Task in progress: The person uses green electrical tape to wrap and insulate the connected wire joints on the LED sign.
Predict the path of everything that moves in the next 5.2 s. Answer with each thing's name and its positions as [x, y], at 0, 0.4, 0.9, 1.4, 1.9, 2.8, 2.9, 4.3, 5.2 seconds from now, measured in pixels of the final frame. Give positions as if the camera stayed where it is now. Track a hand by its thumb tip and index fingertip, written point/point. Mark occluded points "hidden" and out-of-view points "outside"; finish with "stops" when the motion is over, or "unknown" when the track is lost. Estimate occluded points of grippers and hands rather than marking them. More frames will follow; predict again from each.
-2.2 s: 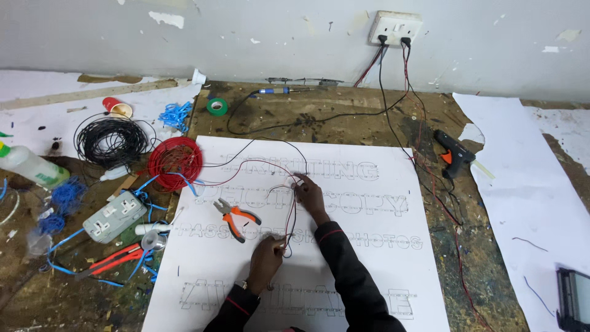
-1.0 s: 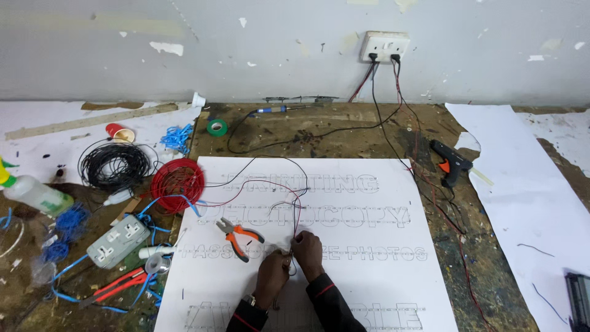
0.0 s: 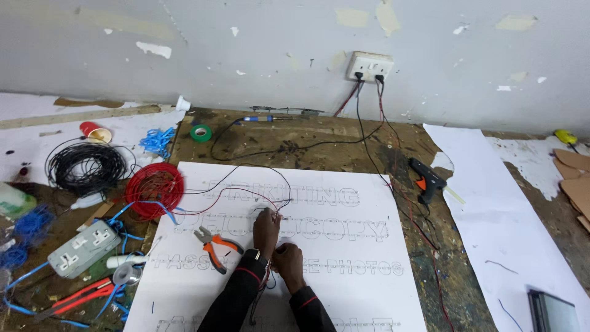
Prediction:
orange-handled pliers: [215, 246] [215, 246] [215, 246] [215, 246] [209, 240] [292, 200] [288, 205] [286, 199] [327, 213]
thin red and black wires: [277, 214] [278, 210] [278, 208] [277, 214] [275, 209] [276, 204] [277, 206] [280, 211] [267, 207]
left hand: [283, 212]/[278, 215] [281, 201]/[286, 205] [288, 200]/[286, 203] [277, 209]/[280, 218] [308, 255]/[309, 255] [277, 201]/[284, 198] [283, 201]/[287, 200] [277, 207]/[288, 209] [264, 207]/[268, 206]
right hand: [273, 252]/[276, 260] [273, 252]/[273, 260] [273, 252]/[275, 259] [273, 255]/[275, 259] [200, 262]/[216, 241] [286, 210]/[294, 212] [282, 214]/[290, 215] [292, 209]/[298, 206] [269, 219]/[269, 208]

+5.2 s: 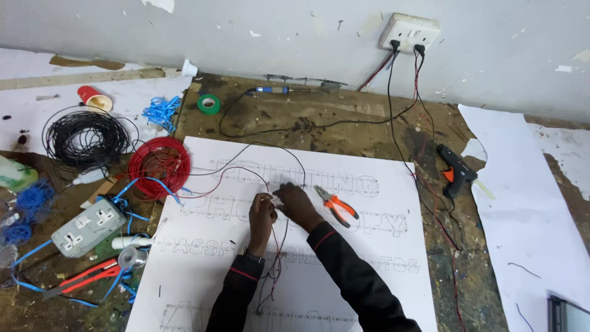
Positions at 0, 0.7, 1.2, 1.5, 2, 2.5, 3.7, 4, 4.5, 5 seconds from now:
left hand: [269, 199]/[274, 199] [277, 195]/[284, 188] [279, 197]/[285, 191] [276, 194]/[282, 192] [275, 197]/[282, 189] [277, 200]/[283, 195] [277, 196]/[282, 193] [277, 195]/[283, 195] [285, 202]/[283, 199] [280, 200]/[283, 201]
right hand: [274, 211]/[274, 199] [279, 195]/[271, 190] [275, 198]/[264, 191] [279, 195]/[275, 195] [274, 197]/[276, 196] [271, 196]/[270, 190] [280, 188]/[279, 178] [279, 199]/[281, 200] [274, 194]/[273, 186] [277, 202]/[272, 190]

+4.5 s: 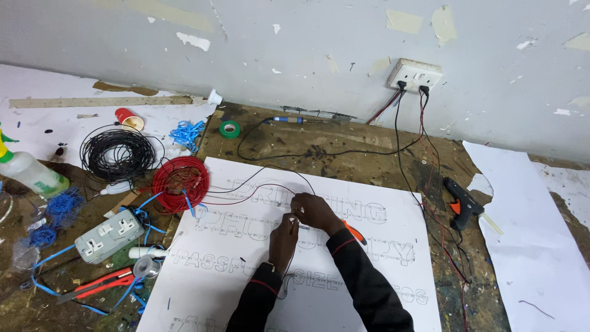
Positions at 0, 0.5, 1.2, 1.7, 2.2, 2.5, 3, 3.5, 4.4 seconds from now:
right hand: [288, 214]/[288, 207] [291, 222]/[287, 210] [293, 218]/[286, 216] [296, 218]/[292, 214] [295, 215]/[295, 211] [292, 208]/[289, 202] [299, 220]/[296, 218] [292, 215]/[294, 215] [288, 216]/[290, 219]

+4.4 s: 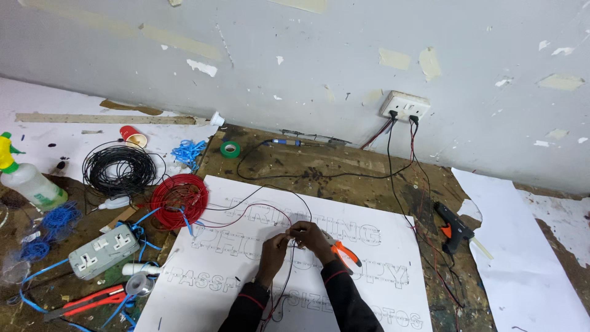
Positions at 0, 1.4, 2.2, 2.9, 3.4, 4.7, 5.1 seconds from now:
right hand: [284, 232]/[287, 236] [284, 231]/[285, 230] [285, 229]/[293, 238] [285, 228]/[289, 231] [289, 230]/[286, 234] [283, 230]/[288, 234] [298, 225]/[299, 220]

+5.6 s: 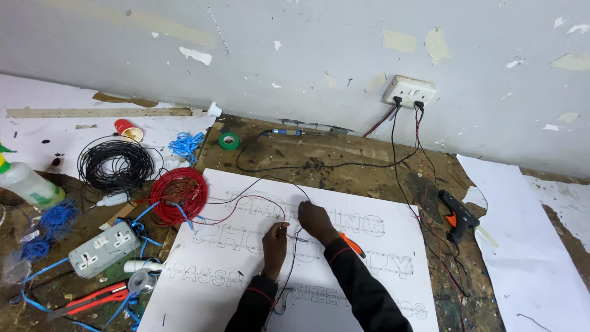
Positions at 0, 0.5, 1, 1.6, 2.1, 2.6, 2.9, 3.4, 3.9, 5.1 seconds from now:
thin red and black wires: [285, 222] [294, 223] [298, 226] [299, 225] [301, 225] [303, 226] [302, 228] [302, 229] [301, 224] [298, 223]
left hand: [285, 224]/[291, 223] [298, 225]/[302, 220] [307, 224]/[306, 228] [302, 227]/[296, 228] [302, 222]/[303, 221] [304, 225]/[305, 222] [301, 223]/[305, 222] [304, 226]/[304, 224] [303, 224]/[304, 220] [304, 225]/[304, 228]
right hand: [299, 217]/[302, 214] [295, 226]/[292, 227] [290, 231]/[290, 227] [293, 225]/[294, 225] [306, 213]/[298, 207] [299, 225]/[295, 225] [302, 229]/[298, 228] [296, 224]/[298, 224] [301, 212]/[301, 209] [293, 215]/[288, 214]

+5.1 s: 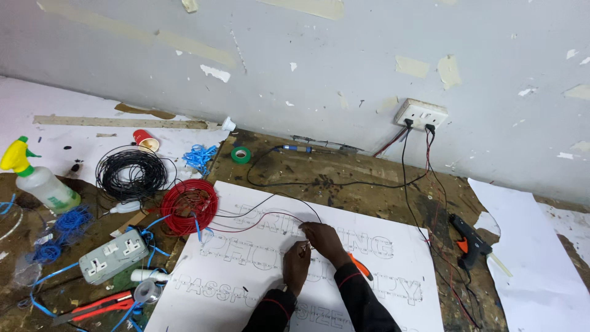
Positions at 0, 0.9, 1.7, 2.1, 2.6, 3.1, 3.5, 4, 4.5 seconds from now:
right hand: [302, 231]/[297, 230] [311, 246]/[308, 246] [314, 239]/[311, 233] [310, 247]/[311, 250] [314, 237]/[310, 222] [306, 245]/[309, 243] [311, 230]/[313, 228] [313, 253]/[302, 244] [305, 242]/[304, 245]

